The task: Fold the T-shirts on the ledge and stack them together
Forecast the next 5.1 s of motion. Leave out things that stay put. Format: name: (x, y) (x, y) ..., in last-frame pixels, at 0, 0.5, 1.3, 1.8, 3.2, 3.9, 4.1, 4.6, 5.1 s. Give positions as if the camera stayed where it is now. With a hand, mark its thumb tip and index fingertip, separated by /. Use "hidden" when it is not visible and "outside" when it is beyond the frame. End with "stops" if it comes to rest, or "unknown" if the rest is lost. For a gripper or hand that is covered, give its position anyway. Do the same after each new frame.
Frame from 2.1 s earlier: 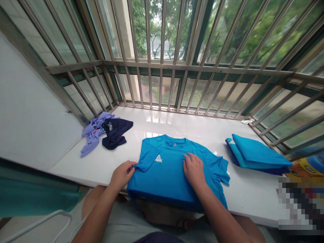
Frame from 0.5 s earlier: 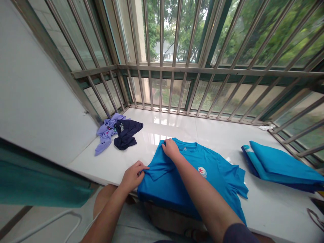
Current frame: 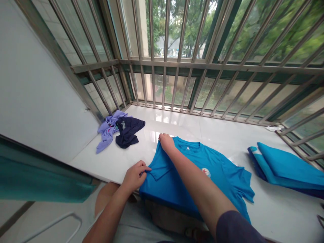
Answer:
bright blue T-shirt with white print: (195, 179) (192, 178) (188, 178) (186, 177) (182, 174) (187, 179) (186, 177) (189, 178) (187, 176)
left hand: (144, 173)/(151, 171) (150, 170)/(149, 172) (151, 164)/(153, 160) (220, 162)/(223, 160) (218, 160)/(220, 153) (206, 146)/(210, 144) (184, 150)/(188, 151) (174, 157)/(174, 157) (163, 142)/(159, 140)
right hand: (160, 138)/(160, 138) (163, 194)/(161, 178) (228, 186)/(228, 183) (250, 176)/(247, 178) (231, 201)/(225, 188) (208, 183)/(209, 181) (199, 177)/(201, 174) (200, 172)/(201, 173) unknown

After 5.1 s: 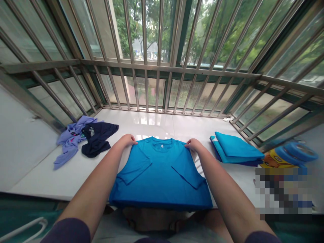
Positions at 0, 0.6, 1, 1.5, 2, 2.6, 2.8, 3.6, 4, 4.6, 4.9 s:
bright blue T-shirt with white print: (162, 173) (161, 178) (161, 179) (161, 178) (161, 170) (160, 179) (161, 180) (160, 177) (160, 178) stops
left hand: (137, 144)/(134, 142) (127, 159)/(125, 161) (136, 149)/(133, 147) (135, 153)/(135, 149) (135, 135)/(135, 135) (126, 169)/(132, 164) (141, 164)/(143, 155) (129, 151)/(130, 150) (132, 151)/(130, 150) (123, 167)/(125, 166) (121, 174)/(125, 170)

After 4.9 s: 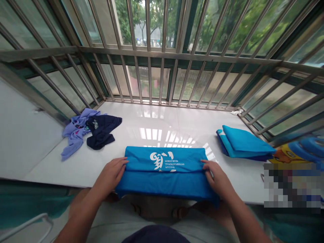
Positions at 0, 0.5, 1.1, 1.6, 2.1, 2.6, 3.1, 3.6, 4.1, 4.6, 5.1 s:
bright blue T-shirt with white print: (166, 173) (165, 173) (166, 164) (166, 168) (169, 149) (164, 165) (164, 165) (178, 164) (164, 165) stops
left hand: (126, 167)/(130, 163) (135, 152)/(134, 150) (127, 171)/(130, 168) (135, 154)/(137, 148) (128, 157)/(129, 156) (127, 158)/(125, 157) (126, 151)/(123, 153) (131, 155)/(131, 157) (134, 156)/(141, 158) (145, 154)/(141, 156) (145, 161)/(140, 168)
right hand: (206, 170)/(202, 168) (193, 157)/(190, 150) (205, 175)/(199, 170) (196, 165)/(198, 153) (213, 161)/(207, 156) (205, 160)/(207, 159) (204, 156)/(207, 162) (215, 149)/(220, 150) (137, 166)/(141, 157) (143, 174)/(146, 166) (139, 184)/(142, 177)

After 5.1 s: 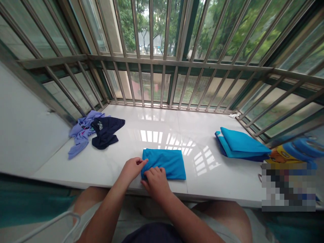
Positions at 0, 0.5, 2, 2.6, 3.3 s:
bright blue T-shirt with white print: (164, 164) (164, 164) (245, 139) (247, 142) (247, 142)
navy T-shirt with gray shoulders: (107, 131) (107, 131) (107, 131) (107, 128) (156, 163)
left hand: (147, 160)/(143, 167) (142, 164)/(140, 169) (137, 154)/(137, 161) (114, 140)/(109, 137) (149, 166)/(148, 161)
right hand: (142, 182)/(144, 176) (137, 187)/(141, 164) (274, 119)/(279, 123) (184, 172)/(185, 164) (175, 192)/(169, 185)

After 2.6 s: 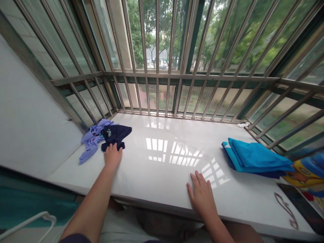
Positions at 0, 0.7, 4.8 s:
navy T-shirt with gray shoulders: (115, 136) (160, 173) (175, 226)
left hand: (121, 148)/(116, 144) (153, 175)/(152, 170) unknown
right hand: (189, 185)/(190, 176) (179, 205)/(173, 197) (206, 218)/(208, 212)

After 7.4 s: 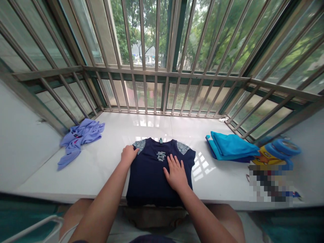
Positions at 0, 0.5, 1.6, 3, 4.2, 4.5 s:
navy T-shirt with gray shoulders: (159, 171) (160, 172) (160, 174) (160, 179) (158, 179) (157, 179)
left hand: (138, 147)/(135, 150) (147, 164)/(149, 154) (146, 160)/(148, 156) (138, 167)/(141, 169) (130, 174)/(140, 169) (138, 161)/(142, 154)
right hand: (165, 168)/(168, 157) (165, 168)/(167, 157) (177, 160)/(173, 157) (186, 169)/(179, 168) (184, 176)/(176, 173) (175, 168)/(174, 158)

